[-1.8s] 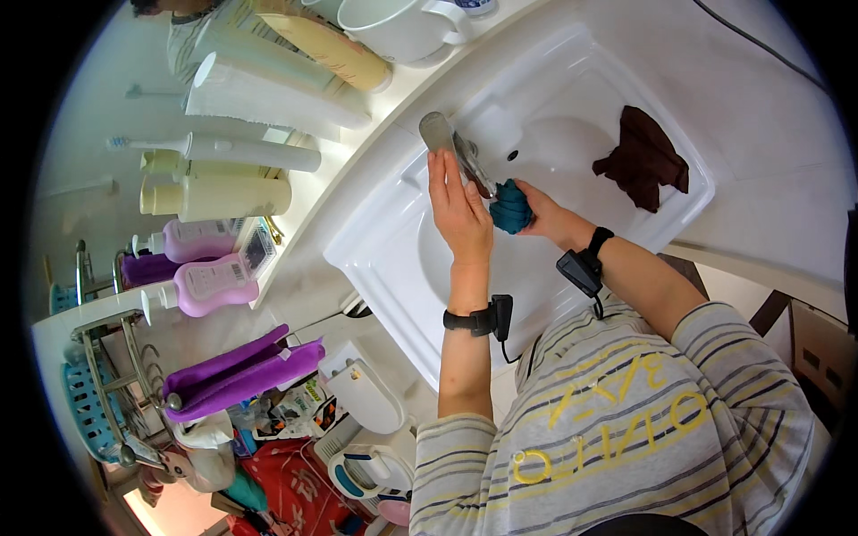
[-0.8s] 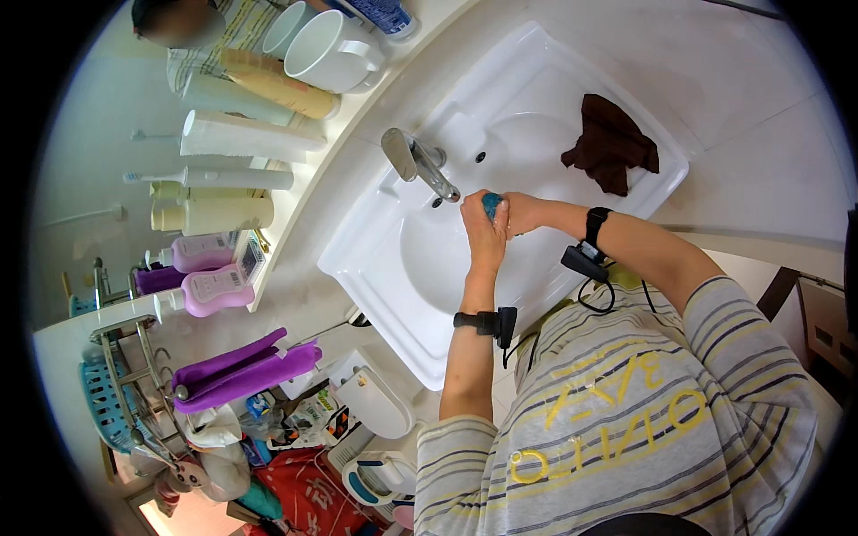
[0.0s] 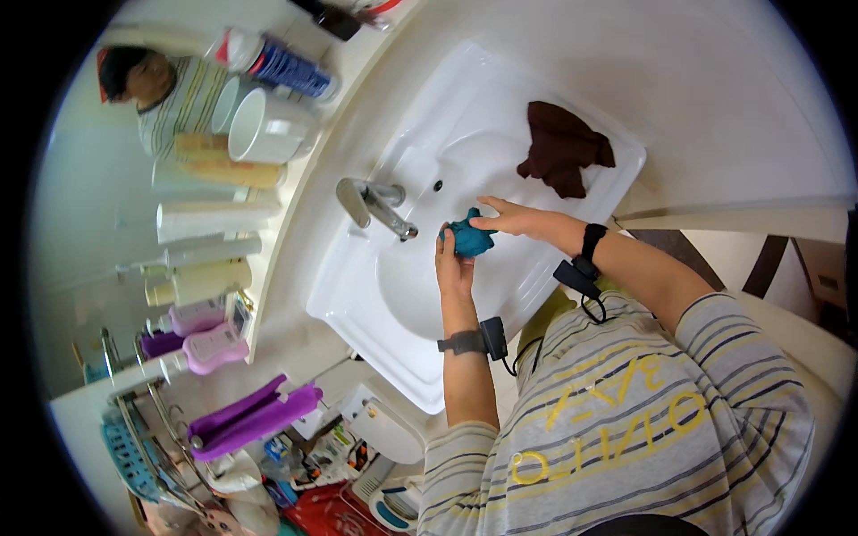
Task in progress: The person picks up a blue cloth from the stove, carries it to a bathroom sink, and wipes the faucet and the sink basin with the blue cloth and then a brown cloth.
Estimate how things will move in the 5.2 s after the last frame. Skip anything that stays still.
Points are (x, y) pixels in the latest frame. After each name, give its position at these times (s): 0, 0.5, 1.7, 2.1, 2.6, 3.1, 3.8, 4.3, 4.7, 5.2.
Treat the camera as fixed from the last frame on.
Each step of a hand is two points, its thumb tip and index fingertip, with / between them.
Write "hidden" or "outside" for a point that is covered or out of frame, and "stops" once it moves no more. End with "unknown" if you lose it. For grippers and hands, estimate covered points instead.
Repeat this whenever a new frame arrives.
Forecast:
blue cloth: (469, 236) (618, 256) (846, 285) hidden hidden hidden hidden (785, 492) (764, 513) hidden
left hand: (445, 230)/(450, 222) (610, 260)/(604, 221) (850, 278)/(845, 273) unknown
right hand: (472, 229)/(482, 199) (626, 261)/(608, 235) (848, 285)/(850, 286) unknown

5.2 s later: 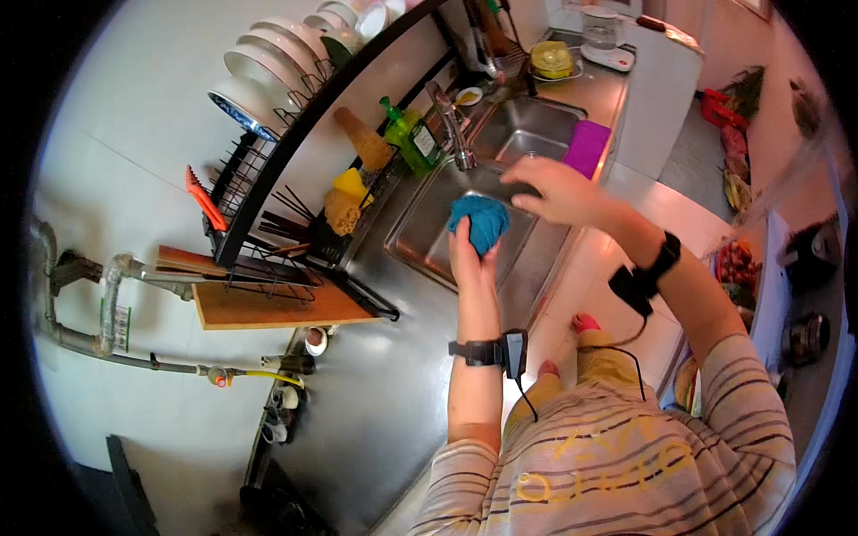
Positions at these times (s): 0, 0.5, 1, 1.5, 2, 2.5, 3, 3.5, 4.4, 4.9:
blue cloth: (479, 222) (419, 152) (402, 144) (406, 145) (411, 366) outside outside outside hidden hidden
left hand: (461, 221)/(459, 216) (402, 153)/(406, 154) (388, 145)/(390, 149) (389, 153)/(395, 150) (396, 386)/(395, 368) outside unknown
right hand: (520, 205)/(507, 183) (419, 108)/(395, 101) (402, 118)/(380, 116) (403, 116)/(379, 108) (384, 345)/(382, 362) outside outside outside outside outside

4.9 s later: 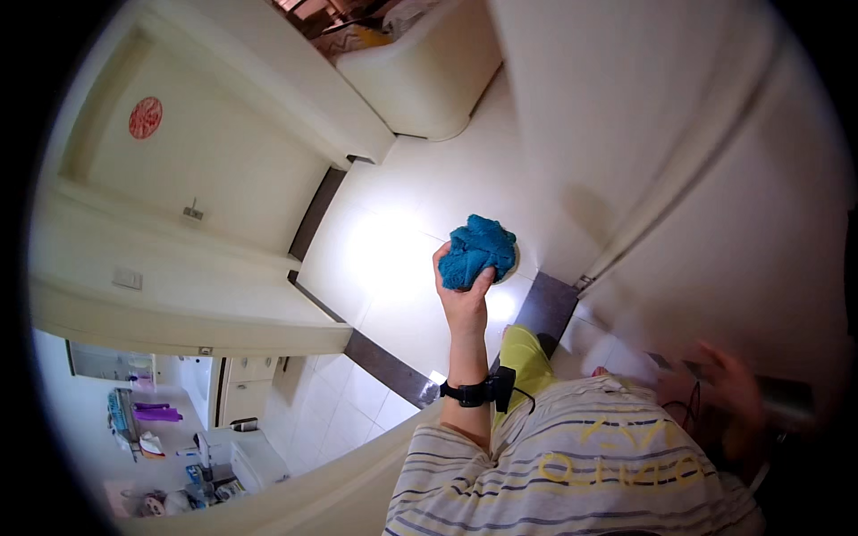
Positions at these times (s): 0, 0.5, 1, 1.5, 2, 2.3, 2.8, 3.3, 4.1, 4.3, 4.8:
blue cloth: (477, 253) (306, 292) (249, 345) (238, 395) (214, 399) (205, 387) (208, 366) (208, 361) (210, 359) (209, 356) (214, 362)
left hand: (491, 271)/(453, 245) (321, 297)/(297, 292) (242, 356)/(247, 354) (238, 401)/(242, 404) (212, 401)/(213, 399) (204, 393)/(207, 387) (203, 372)/(207, 369) (202, 363)/(207, 361) (204, 359)/(208, 357) (204, 357)/(207, 355) (210, 361)/(212, 357)
right hand: (714, 369)/(712, 350) (301, 277)/(305, 274) (241, 343)/(246, 341) (230, 398)/(233, 394) (203, 392)/(208, 393) (196, 384)/(202, 378) (197, 360)/(201, 358) (179, 351)/(181, 354) (179, 349)/(181, 351) (196, 344)/(200, 343) (187, 351)/(181, 344)

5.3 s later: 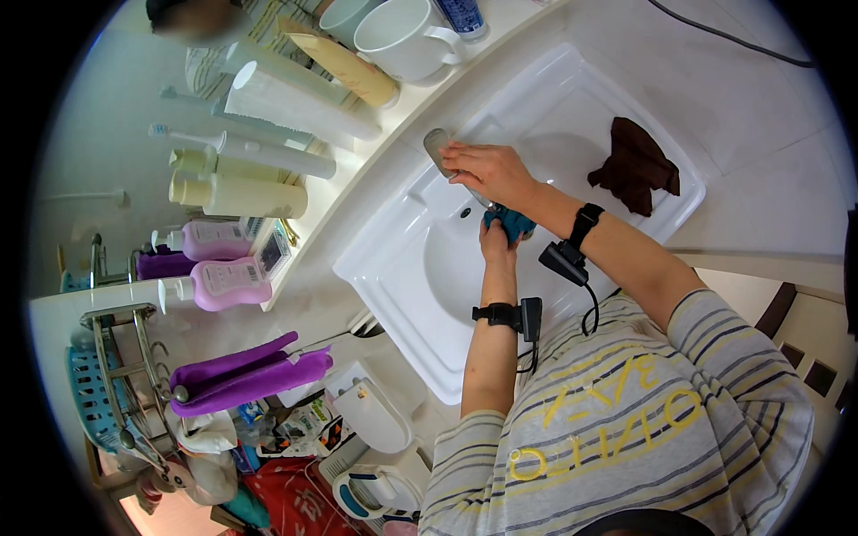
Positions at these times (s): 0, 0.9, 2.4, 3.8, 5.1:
left hand: (494, 221)/(492, 209) (500, 216)/(496, 201) (479, 208)/(483, 205) (485, 236)/(474, 221) (504, 212)/(508, 218)
right hand: (457, 180)/(449, 165) (515, 193)/(503, 204) (524, 201)/(528, 199) (517, 212)/(515, 202) (520, 212)/(515, 234)

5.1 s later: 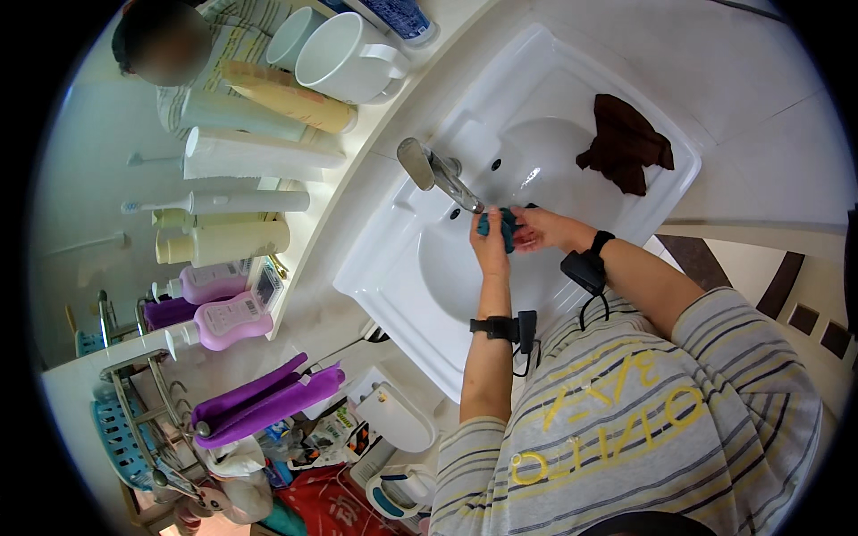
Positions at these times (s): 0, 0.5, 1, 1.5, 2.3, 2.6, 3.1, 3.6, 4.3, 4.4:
blue cloth: (501, 226) (497, 218) (490, 226) (499, 218) (516, 202) (510, 224) (503, 213) (508, 203) (513, 217) (522, 203)
left hand: (491, 210)/(497, 215) (497, 212)/(490, 214) (470, 206)/(467, 218) (495, 199)/(478, 192) (521, 204)/(508, 190) (488, 203)/(497, 202) (470, 208)/(468, 201) (486, 200)/(479, 198) (515, 211)/(505, 208) (531, 193)/(517, 190)
right hand: (510, 207)/(508, 229) (499, 208)/(488, 217) (494, 219)/(485, 222) (494, 205)/(488, 217) (510, 195)/(502, 207) (498, 207)/(494, 214) (501, 202)/(505, 205) (518, 211)/(514, 187) (509, 186)/(507, 204) (510, 189)/(506, 200)

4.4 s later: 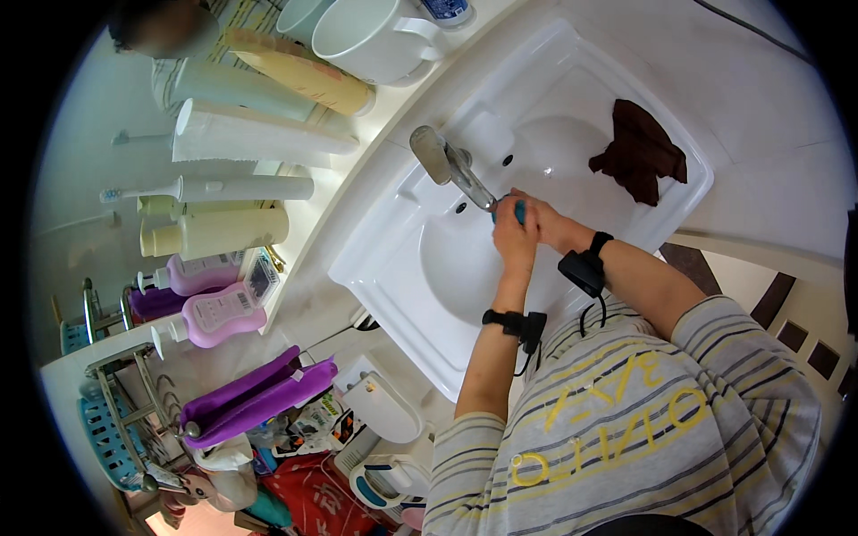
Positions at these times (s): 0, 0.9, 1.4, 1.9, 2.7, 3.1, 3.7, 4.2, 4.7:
blue cloth: (519, 212) (506, 215) (502, 227) (502, 225) (507, 252) (529, 248) (497, 219) (551, 225) (490, 282)
left hand: (530, 203)/(515, 199) (476, 212)/(478, 206) (503, 207)/(492, 214) (518, 215)/(504, 213) (490, 229)/(492, 236) (525, 247)/(524, 246) (503, 217)/(492, 214) (557, 255)/(561, 233) (506, 307)/(501, 290)
right hand: (506, 198)/(502, 208) (506, 226)/(502, 199) (496, 219)/(492, 219) (496, 208)/(491, 220) (495, 221)/(495, 232) (524, 207)/(532, 189) (546, 196)/(546, 195) (569, 198)/(567, 199) (553, 214)/(550, 215)

